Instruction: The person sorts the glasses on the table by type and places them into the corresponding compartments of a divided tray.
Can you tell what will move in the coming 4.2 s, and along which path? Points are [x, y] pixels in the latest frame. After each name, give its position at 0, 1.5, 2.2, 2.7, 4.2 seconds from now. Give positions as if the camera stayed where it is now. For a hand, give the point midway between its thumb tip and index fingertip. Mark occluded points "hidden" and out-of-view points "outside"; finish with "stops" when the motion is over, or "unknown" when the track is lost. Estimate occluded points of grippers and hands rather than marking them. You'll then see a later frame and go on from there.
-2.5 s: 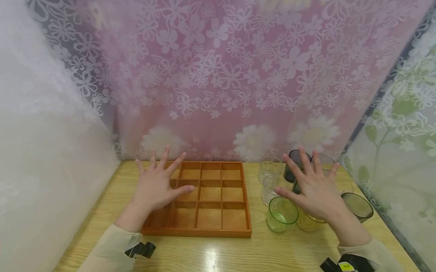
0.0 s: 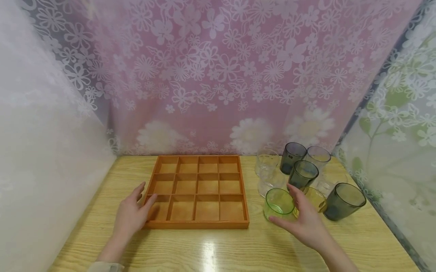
green glass cup: [279, 206] [272, 206] [269, 203] [259, 193] [210, 160]
left hand: [155, 187] [152, 194] stops
right hand: [283, 199] [273, 204] [269, 201] [259, 192] [212, 157]

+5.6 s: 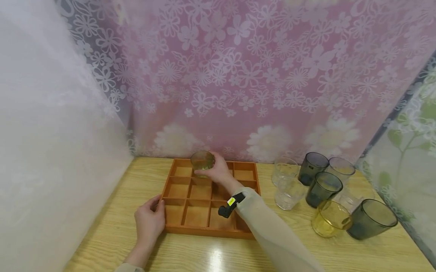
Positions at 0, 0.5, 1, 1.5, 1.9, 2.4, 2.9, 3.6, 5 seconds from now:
right hand: [205, 162] [208, 162] [211, 163] [221, 162] [232, 163] [257, 172] [288, 185] [323, 192] [334, 212]

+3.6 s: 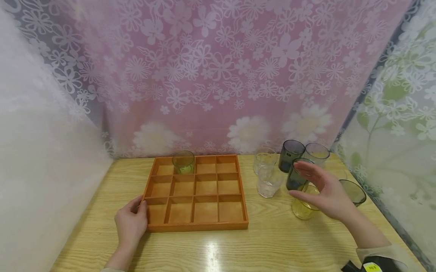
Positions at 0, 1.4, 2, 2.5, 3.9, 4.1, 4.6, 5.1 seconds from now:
yellow glass cup: [305, 206] [305, 202] [305, 202] [303, 201] [264, 186] [257, 180] [244, 168] [233, 161]
right hand: [297, 178] [309, 196] [308, 198] [304, 198] [267, 183] [260, 178] [246, 165] [235, 156]

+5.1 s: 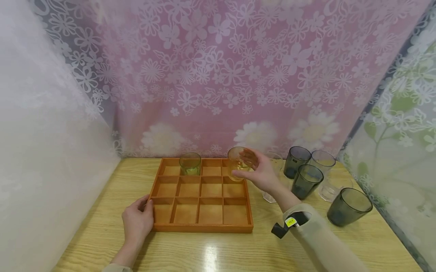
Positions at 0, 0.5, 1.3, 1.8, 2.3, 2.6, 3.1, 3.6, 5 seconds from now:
yellow glass cup: [241, 163] [232, 157] [214, 160] [213, 162] stops
right hand: [243, 160] [233, 153] [217, 155] [216, 157] [216, 159] [216, 160] [218, 159] [227, 158] [300, 172]

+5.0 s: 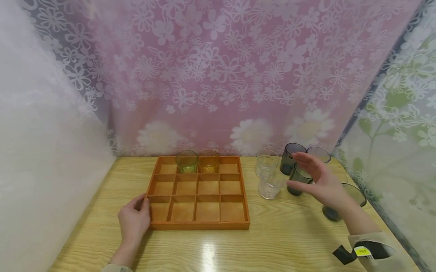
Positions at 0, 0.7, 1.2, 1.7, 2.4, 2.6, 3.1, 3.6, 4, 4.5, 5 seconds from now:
smoky gray-green tumbler: [346, 200] [346, 200] [346, 200] [344, 201] [344, 201] [344, 202] [343, 202] [332, 195] [319, 189] [294, 182] [263, 177]
right hand: [296, 169] [344, 169] [355, 178] [349, 189] [345, 194] [344, 195] [344, 195] [335, 188] [321, 183] [293, 175] [262, 171]

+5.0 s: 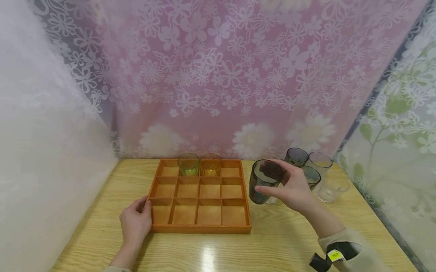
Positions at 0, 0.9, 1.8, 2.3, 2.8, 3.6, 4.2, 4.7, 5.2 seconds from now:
smoky gray-green tumbler: [265, 181] [234, 174] [198, 171] [188, 175] [185, 177] [185, 180] stops
right hand: [264, 175] [233, 167] [197, 166] [187, 169] [184, 172] [185, 176] [194, 172] [218, 165] [248, 166]

